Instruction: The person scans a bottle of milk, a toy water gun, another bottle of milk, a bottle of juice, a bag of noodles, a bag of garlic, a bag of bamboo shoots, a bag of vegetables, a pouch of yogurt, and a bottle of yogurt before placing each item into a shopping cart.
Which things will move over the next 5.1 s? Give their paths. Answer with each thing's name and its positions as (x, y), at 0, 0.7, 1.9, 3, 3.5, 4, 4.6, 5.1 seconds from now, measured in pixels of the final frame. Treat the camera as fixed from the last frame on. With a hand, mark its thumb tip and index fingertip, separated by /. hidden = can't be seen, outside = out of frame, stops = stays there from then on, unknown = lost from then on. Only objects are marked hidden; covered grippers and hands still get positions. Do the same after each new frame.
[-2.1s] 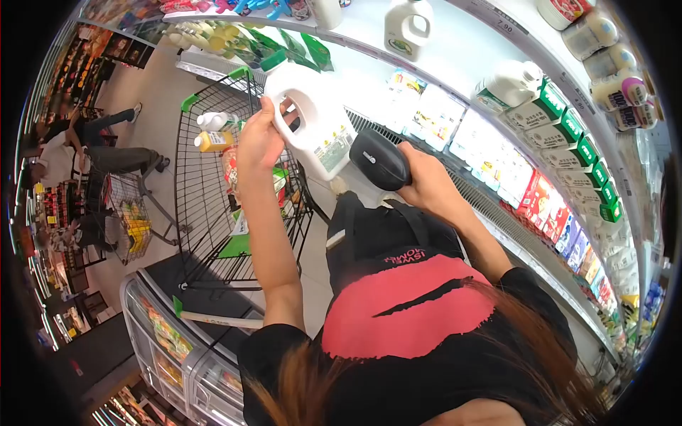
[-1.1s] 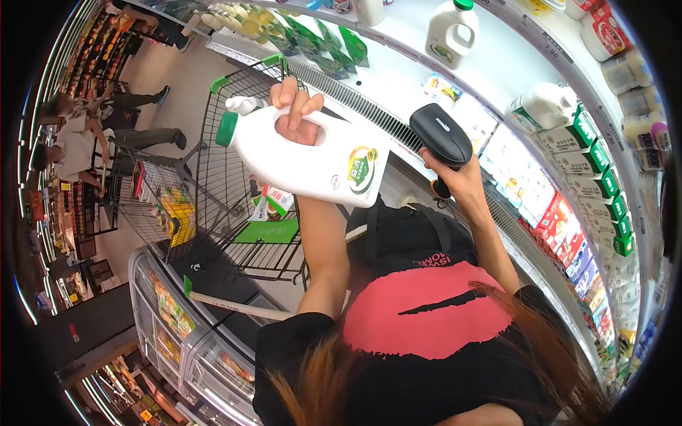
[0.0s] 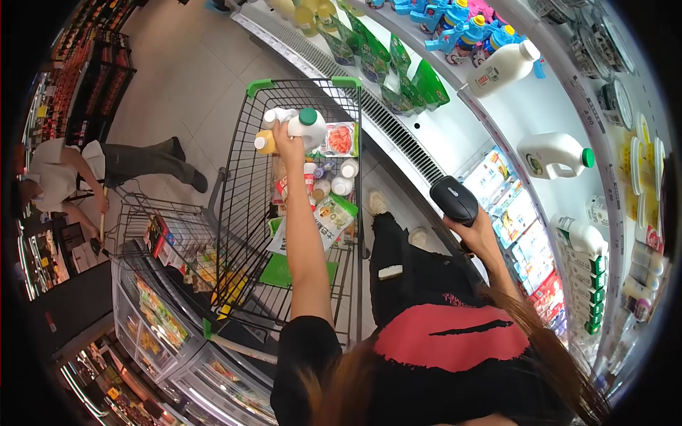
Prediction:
white milk jug with green cap: (307, 129) (324, 129) (244, 85) stops
black handheld barcode scanner: (454, 200) (438, 189) (460, 247) (462, 245) (374, 175) (301, 114) (300, 67) (336, 58)
wire shopping cart with green trim: (290, 208) (290, 208) (290, 208) (265, 166) (242, 143) (224, 133) (210, 118) (196, 115)
left hand: (294, 129)/(288, 117) (306, 111)/(302, 105) (378, 307)/(358, 302) (338, 223)/(330, 231) (287, 191)/(281, 201) (252, 173)/(251, 184) (246, 105)/(235, 102) outside
right hand: (445, 220)/(453, 199) (428, 205)/(438, 192) (459, 269)/(462, 242) (460, 267)/(463, 241) (374, 199)/(378, 173) (301, 133)/(313, 114) (296, 83)/(310, 67) (322, 70)/(347, 64)

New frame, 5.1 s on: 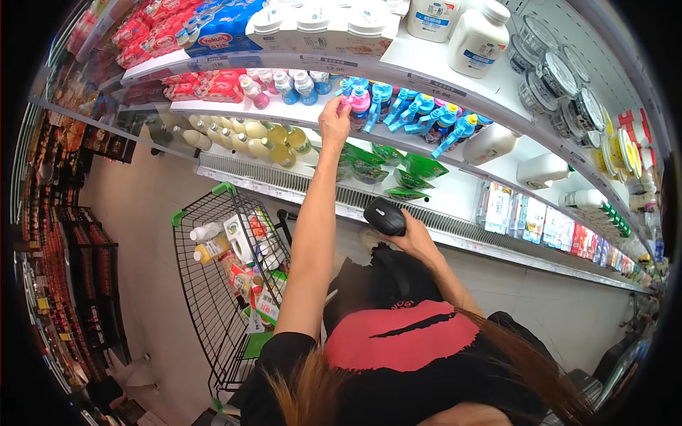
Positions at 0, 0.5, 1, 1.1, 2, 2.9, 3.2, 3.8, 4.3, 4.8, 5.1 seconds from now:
black handheld barcode scanner: (385, 217) (340, 232) (291, 282) (288, 285) (276, 267) (379, 236) (411, 236) (373, 242) (281, 248) (275, 276) (267, 296)
pink toy water gun bottle: (358, 103) (256, 226) (227, 270) (224, 268) (244, 279) stops
blue toy water gun bottle: (458, 131) (458, 131) (458, 131) (458, 131) (458, 131) (458, 131) (458, 131) (359, 160) (226, 249) (207, 286) (212, 283)
left hand: (350, 105)/(346, 97) (221, 204)/(229, 199) (193, 247)/(199, 256) (193, 250)/(198, 256) (236, 293)/(238, 290) (405, 132)/(403, 125) (459, 148)/(451, 134) (350, 188)/(340, 176) (215, 262)/(212, 250) (202, 266)/(204, 256) (205, 267)/(209, 253)
right hand: (383, 236)/(394, 216) (342, 255)/(345, 225) (302, 301)/(296, 274) (297, 305)/(292, 279) (279, 283)/(283, 263) (375, 257)/(392, 242) (400, 250)/(415, 238) (369, 259)/(375, 240) (288, 271)/(281, 242) (283, 297)/(273, 270) (278, 317)/(266, 292)

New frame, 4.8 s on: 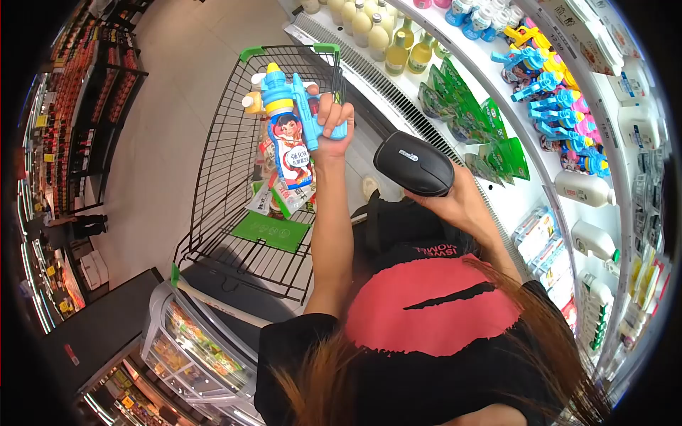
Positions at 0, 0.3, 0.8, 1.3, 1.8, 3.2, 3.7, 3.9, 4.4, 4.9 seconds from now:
black handheld barcode scanner: (413, 164) (387, 182) (395, 173) (466, 188) (510, 224) (412, 169) (399, 167) (403, 166) (416, 179) (393, 163)
pink toy water gun bottle: (288, 153) (288, 153) (288, 153) (288, 153) (288, 153) (286, 150) (278, 137) (283, 116) (298, 105) (278, 107)
blue toy water gun bottle: (290, 128) (306, 127) (314, 118) (477, 92) (586, 167) (579, 162) stops
left hand: (297, 100)/(314, 89) (305, 103)/(330, 88) (285, 110)/(301, 97) (467, 86)/(458, 70) (583, 174)/(578, 161) (291, 164)/(279, 164) (273, 140)/(265, 140) (271, 130)/(264, 129) (299, 121)/(284, 107) (292, 118)/(285, 117)
right hand: (409, 194)/(412, 156) (389, 215)/(387, 175) (393, 207)/(396, 166) (460, 207)/(478, 196) (500, 237)/(511, 236) (413, 189)/(427, 172) (401, 187)/(416, 170) (403, 186)/(417, 168) (413, 198)/(427, 183) (393, 181)/(407, 169)

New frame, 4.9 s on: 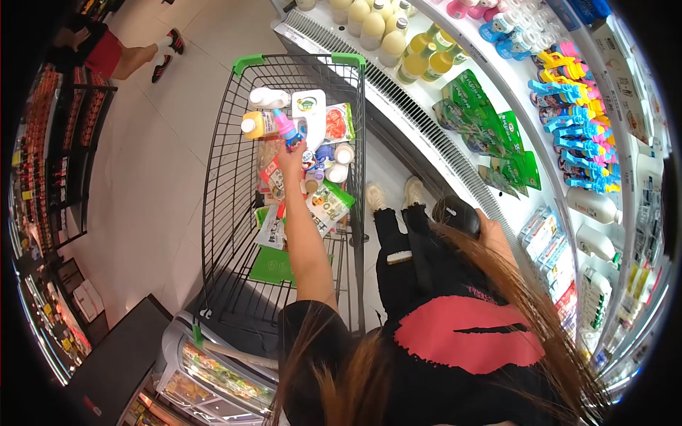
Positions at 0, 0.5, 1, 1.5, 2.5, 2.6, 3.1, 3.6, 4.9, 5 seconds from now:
black handheld barcode scanner: (456, 217) (449, 216) (489, 220) (531, 231) (533, 217) (531, 215) (536, 220) (537, 219) (496, 297) (493, 311)
wire shopping cart with green trim: (282, 192) (282, 192) (282, 192) (282, 192) (282, 192) (282, 192) (282, 192) (282, 192) (306, 212) (308, 218)
pink toy water gun bottle: (288, 131) (352, 159) (428, 155) (541, 107) (566, 104) stops
blue toy water gun bottle: (556, 97) (556, 97) (556, 97) (556, 97) (556, 97) (556, 97) (525, 56) (555, 77) (591, 128) (591, 128)
left hand: (306, 144)/(296, 143) (343, 165)/(347, 144) (414, 162)/(421, 140) (546, 127)/(534, 93) (571, 119)/(549, 91) (567, 119)/(550, 92) (530, 66)/(526, 56) (558, 84)/(557, 71) (373, 300)/(365, 305) (376, 301)/(366, 305)
right hand: (459, 239)/(470, 224) (449, 243)/(456, 216) (485, 246)/(490, 222) (526, 249)/(532, 230) (529, 234)/(534, 218) (526, 233)/(532, 218) (533, 234)/(536, 223) (534, 233)/(537, 224) (495, 310)/(501, 292) (492, 323)/(498, 307)

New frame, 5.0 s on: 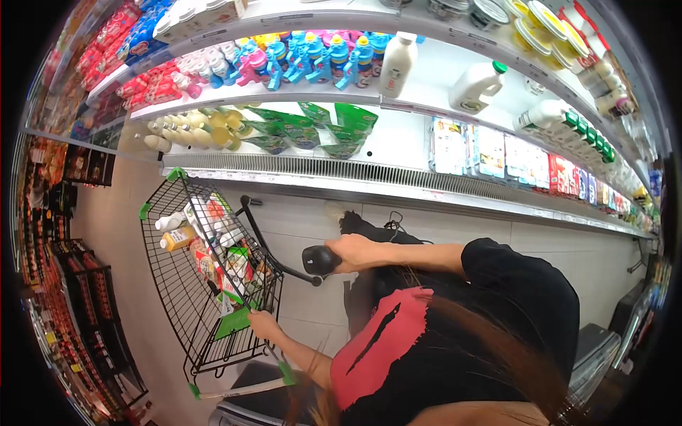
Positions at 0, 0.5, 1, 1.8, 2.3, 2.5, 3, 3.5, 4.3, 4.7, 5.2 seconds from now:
white milk jug with green cap: (199, 219) (199, 219) (199, 219) (199, 219) (199, 219) (288, 236) (277, 234) (271, 246) (317, 213) (383, 108) (402, 72)
black handheld barcode scanner: (321, 260) (388, 260) (412, 227) (346, 236) (349, 221) (354, 223) (359, 217) (399, 195) (462, 147) (506, 157) (512, 159)
wire shopping cart with green trim: (209, 275) (229, 287) (259, 300) (279, 301) stops
left hand: (252, 308)/(255, 316) (288, 314)/(292, 322) (345, 329)/(345, 334) (350, 318)/(342, 322) (272, 258)/(270, 253) (272, 252)/(272, 251) (263, 231)/(257, 222) (239, 263)/(236, 243) (365, 196)/(350, 181) (436, 75)/(425, 65) (449, 50)/(438, 45)
right hand: (333, 274)/(334, 253) (402, 273)/(398, 252) (431, 240)/(422, 218) (363, 250)/(356, 228) (358, 237)/(359, 215) (362, 237)/(364, 216) (372, 234)/(370, 212) (415, 218)/(401, 188) (466, 166)/(455, 157) (507, 173)/(501, 164) (513, 172)/(508, 165)

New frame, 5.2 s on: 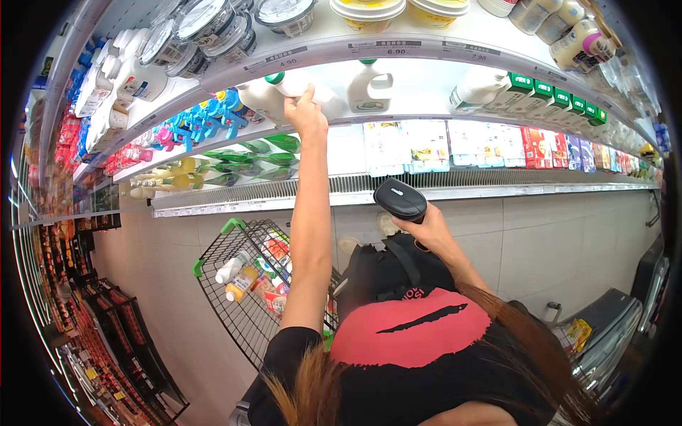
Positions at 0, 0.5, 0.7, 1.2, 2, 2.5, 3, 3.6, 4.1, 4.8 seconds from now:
white milk jug with green cap: (305, 95) (317, 93) stops
black handheld barcode scanner: (400, 199) (405, 191) (398, 194) (383, 205) (304, 253) (279, 273) (274, 278) (323, 281) (346, 281) (445, 229)
white-capped milk bottle with green label: (231, 267) (231, 267) (231, 267) (231, 267) (231, 267) (234, 266) (232, 293) (261, 263) (269, 260) (383, 163)
left hand: (310, 85)/(299, 82) (313, 77)/(283, 64) (321, 72)/(305, 63) (320, 64)/(297, 71) (242, 282)/(239, 283) (229, 262)/(234, 262) (213, 318)/(224, 312) (224, 284)/(244, 285) (236, 269)/(242, 249) (359, 170)/(364, 146)
right hand: (395, 221)/(400, 203) (401, 212)/(404, 195) (396, 215)/(400, 195) (382, 225)/(385, 204) (309, 270)/(309, 255) (284, 289)/(281, 270) (281, 294)/(276, 274) (333, 299)/(327, 276) (353, 302)/(346, 272) (443, 249)/(450, 228)

